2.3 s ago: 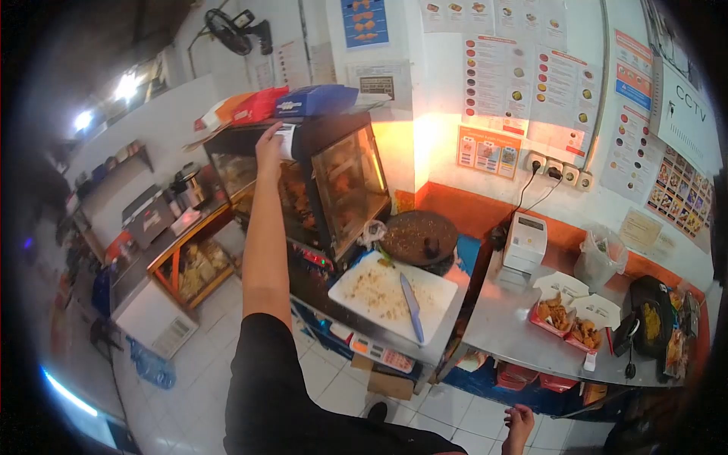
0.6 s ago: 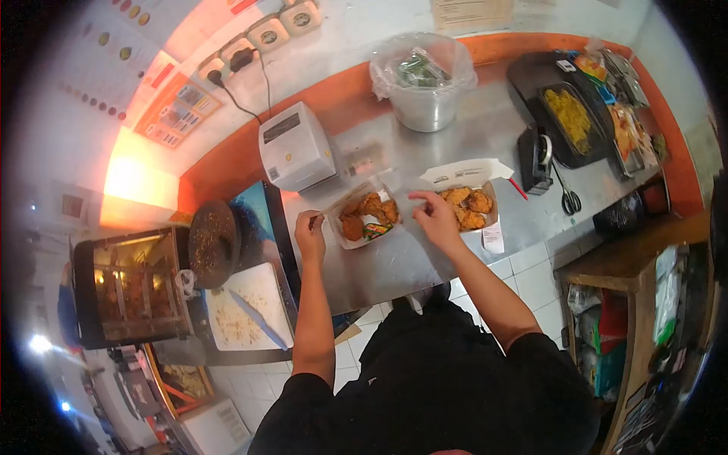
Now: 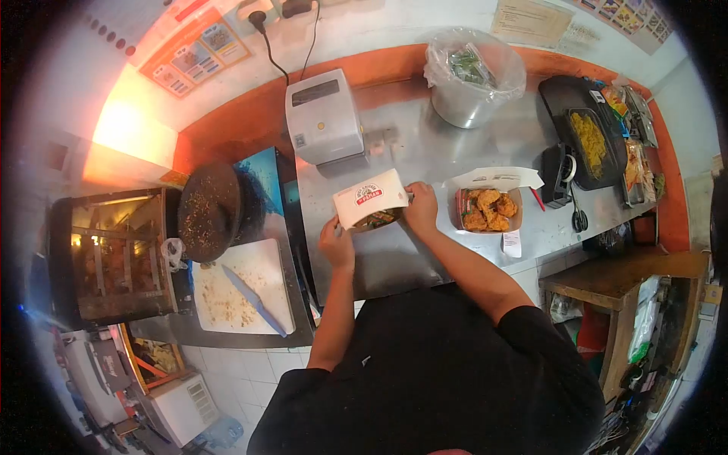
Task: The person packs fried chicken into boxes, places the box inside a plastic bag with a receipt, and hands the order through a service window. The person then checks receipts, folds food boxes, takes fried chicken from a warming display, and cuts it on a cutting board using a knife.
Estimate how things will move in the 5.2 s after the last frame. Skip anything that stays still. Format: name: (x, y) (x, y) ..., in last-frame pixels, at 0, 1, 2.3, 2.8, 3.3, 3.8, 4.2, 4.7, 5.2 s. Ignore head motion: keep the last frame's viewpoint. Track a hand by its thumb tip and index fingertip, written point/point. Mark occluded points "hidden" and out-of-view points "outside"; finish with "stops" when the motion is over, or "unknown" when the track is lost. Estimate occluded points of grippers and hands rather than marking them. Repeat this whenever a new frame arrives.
small red and white chicken box: (371, 205) (374, 206) (385, 222) (394, 218) (395, 220) (394, 219) (417, 217) (411, 233) (385, 212)
left hand: (341, 223)/(336, 217) (344, 218)/(340, 211) (378, 253)/(374, 233) (399, 237)/(403, 205) (402, 240)/(407, 208) (408, 234)/(406, 202) (435, 232)/(419, 189) (434, 224)/(402, 199) (454, 206)/(448, 172)
right hand: (411, 198)/(409, 189) (406, 198)/(411, 193) (419, 236)/(411, 224) (551, 208)/(545, 204) (569, 185)/(574, 188) (562, 207)/(561, 210) (482, 227)/(479, 223) (436, 227)/(457, 226) (533, 190)/(536, 180)

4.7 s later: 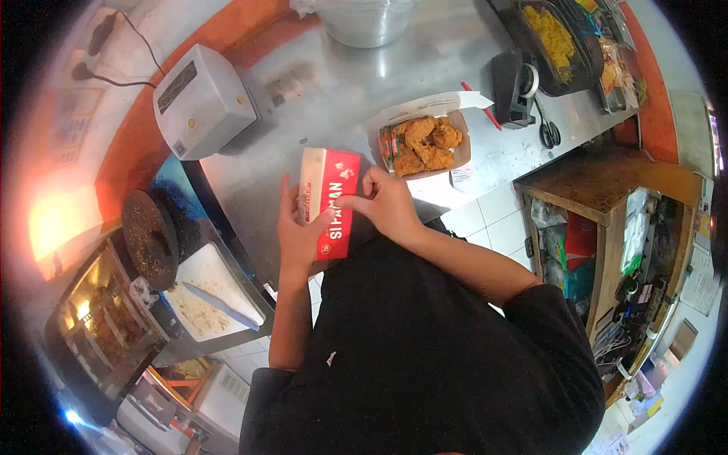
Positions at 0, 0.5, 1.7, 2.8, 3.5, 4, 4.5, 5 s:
small red and white chicken box: (329, 202) (291, 188) stops
large red and white chicken box: (423, 142) (423, 144) (426, 149) (426, 150) (444, 134) (446, 129) (449, 127) (447, 118)
printed order receipt: (462, 177) (462, 177) (462, 177) (462, 177) (462, 177) (462, 177) (462, 177) (471, 166)
left hand: (335, 210)/(298, 178) (367, 163)/(342, 128) (387, 167)/(388, 136) (400, 183)/(408, 165) (441, 152)/(454, 119) (443, 155)/(466, 127) (447, 152)/(464, 121) (446, 141)/(433, 91)
right hand: (347, 202)/(373, 194) (479, 114)/(481, 101) (459, 164)/(468, 130) (458, 180)/(455, 158) (466, 162)/(467, 145) (533, 102)/(538, 104) (508, 138)/(508, 136) (457, 132)/(474, 142)

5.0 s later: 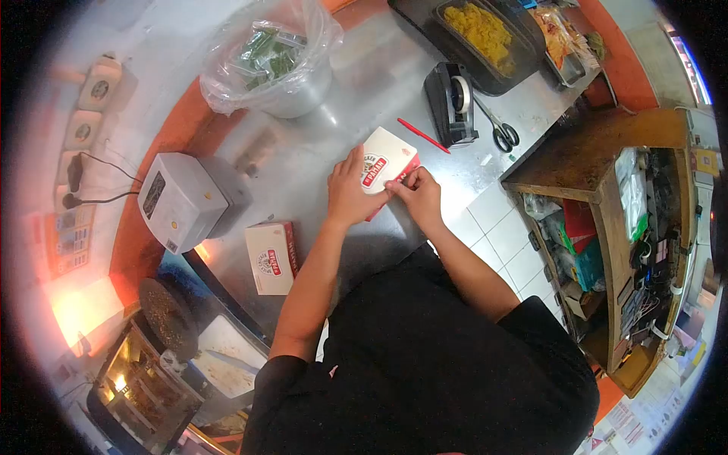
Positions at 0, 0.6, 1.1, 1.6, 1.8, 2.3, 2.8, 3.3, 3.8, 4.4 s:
large red and white chicken box: (383, 166) (378, 173) (284, 234) (266, 270) (269, 270) (462, 287) (596, 302) (636, 258) (642, 255) (642, 255)
printed order receipt: (424, 199) (431, 185) (284, 256) (266, 275) (265, 272) (465, 291) (604, 304) (640, 259) stops
left hand: (386, 191)/(360, 146) (380, 202)/(371, 162) (307, 246)/(260, 235) (247, 285)/(223, 259) (261, 271)/(257, 252) (455, 286)/(449, 260) (600, 298)/(596, 283) (640, 258)/(636, 250) (645, 211)/(646, 209) (634, 197)/(633, 194)
right hand: (391, 181)/(410, 184) (435, 189)/(437, 183) (303, 234)/(325, 215) (275, 268)/(286, 236) (275, 259)/(279, 249) (466, 277)/(479, 248) (599, 308)/(595, 299) (635, 262)/(630, 257) (641, 274)/(630, 271) (637, 283)/(634, 280)

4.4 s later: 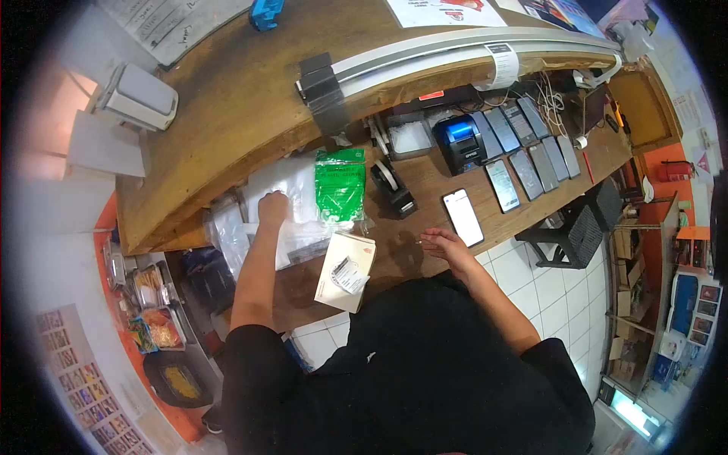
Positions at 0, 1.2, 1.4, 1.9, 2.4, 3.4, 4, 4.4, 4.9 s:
clear plastic carrier bag: (279, 205) (321, 239) (351, 258) (443, 249) (446, 240) (430, 254) (420, 243) (416, 238) (407, 255)
left hand: (284, 205)/(282, 205) (383, 303)/(377, 287) (334, 272)/(295, 257) (390, 247)/(368, 232) (394, 258)/(397, 258) (388, 273)/(382, 285) (379, 279)/(374, 283) (370, 276)/(368, 280) (336, 290)/(335, 294)
right hand: (430, 237)/(426, 233) (372, 212)/(351, 227) (367, 275)/(352, 259) (455, 243)/(438, 230) (463, 184)/(456, 177) (455, 220)/(465, 213) (469, 200)/(479, 195) (446, 191)/(447, 189) (457, 201)/(446, 196)

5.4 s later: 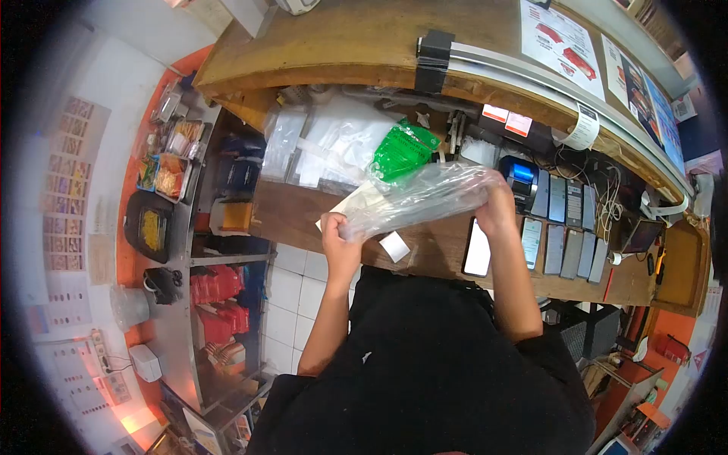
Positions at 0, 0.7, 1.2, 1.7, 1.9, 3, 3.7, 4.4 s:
large red and white chicken box: (354, 212) (355, 219) (340, 208) (360, 214) (400, 187) (337, 227) (332, 230) (328, 229)
clear plastic carrier bag: (419, 199) (336, 284) (330, 269) (327, 266) (299, 225) (325, 251) (342, 231) (348, 230)
left hand: (346, 227)/(348, 223) (327, 240)/(336, 245) (319, 217)/(325, 218) (325, 219)/(325, 210) (243, 185)/(250, 173) (302, 251)/(296, 246) (289, 234)/(286, 232) (289, 220)/(288, 222)
right hand: (479, 175)/(480, 172) (372, 205)/(370, 201) (346, 201)/(379, 173) (388, 219)/(394, 212) (425, 201)/(415, 190) (357, 216)/(350, 218) (338, 227)/(352, 195) (362, 203)/(373, 192)

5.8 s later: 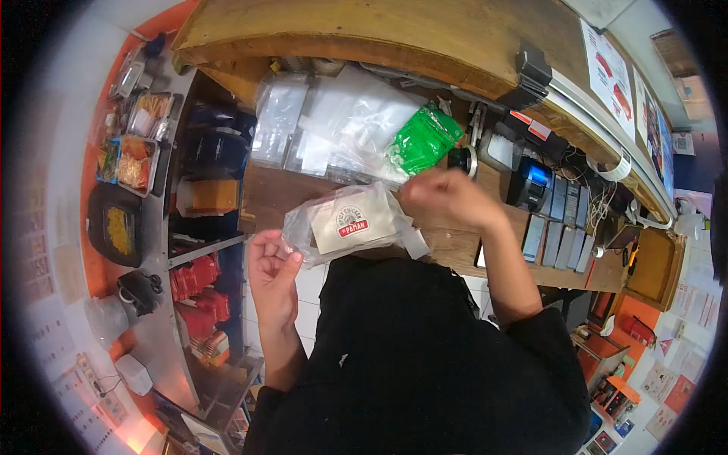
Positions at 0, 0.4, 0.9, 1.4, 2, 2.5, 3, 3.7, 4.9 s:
bundle of green plastic ties: (424, 140) (425, 136) (426, 127) (449, 150) (477, 191) (461, 179) (407, 157) (272, 170) (290, 177)
clear plastic wrapper: hidden hidden hidden (468, 176) (482, 213) (474, 179) (485, 133) (414, 151) (427, 149)
left hand: (300, 256)/(277, 232) (299, 262)/(281, 244) (289, 203)/(263, 172) (425, 158)/(453, 120) (437, 183)/(465, 136) (439, 185)/(462, 130) (393, 165)/(393, 124) (263, 184)/(258, 168) (282, 189)/(279, 176)
right hand: (415, 198)/(410, 195) (413, 164)/(414, 145) (446, 137)/(444, 131) (510, 161)/(503, 148) (476, 210)/(470, 167) (478, 204)/(468, 171) (528, 144)/(523, 138) (438, 128)/(446, 128) (463, 149)/(467, 139)

